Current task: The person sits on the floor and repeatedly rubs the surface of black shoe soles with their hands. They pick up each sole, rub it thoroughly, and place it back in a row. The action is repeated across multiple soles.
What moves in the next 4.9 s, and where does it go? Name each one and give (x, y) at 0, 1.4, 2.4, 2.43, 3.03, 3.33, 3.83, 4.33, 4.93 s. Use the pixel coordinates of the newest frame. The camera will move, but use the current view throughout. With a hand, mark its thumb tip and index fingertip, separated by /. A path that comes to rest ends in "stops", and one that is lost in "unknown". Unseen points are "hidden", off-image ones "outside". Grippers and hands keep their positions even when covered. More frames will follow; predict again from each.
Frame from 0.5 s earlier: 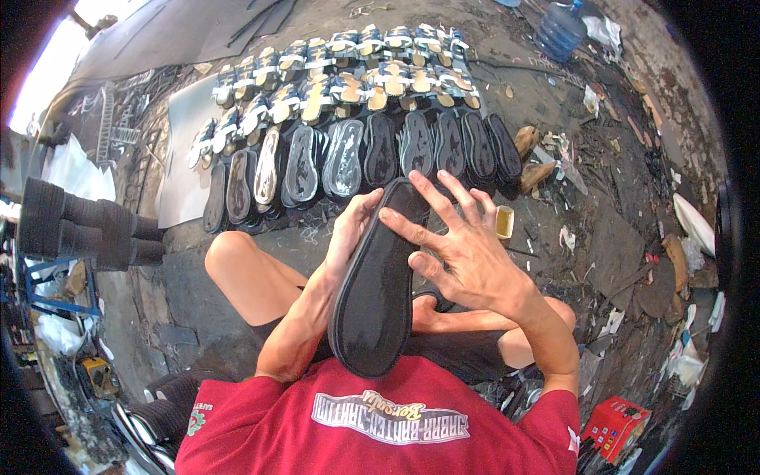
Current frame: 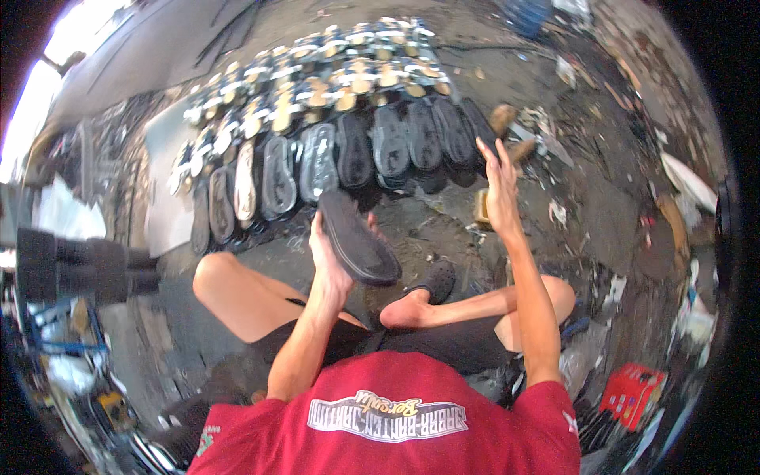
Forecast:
black shoe sole: (357, 239) (398, 232) (390, 241) (390, 242) (387, 241) (389, 243) (373, 235) (369, 234) (242, 190)
left hand: (323, 213)/(359, 207) (358, 210)/(398, 199) (357, 218)/(396, 210) (356, 218)/(395, 210) (348, 214)/(382, 205) (346, 213)/(383, 208) (335, 211)/(366, 203) (341, 213)/(386, 210) (201, 198)/(247, 161)
right hand: (490, 166)/(479, 147) (425, 227)/(415, 185) (397, 257)/(383, 217) (395, 259)/(381, 219) (390, 287)/(358, 252) (389, 308)/(353, 282) (397, 256)/(379, 222) (413, 203)/(407, 163) (502, 183)/(489, 159)

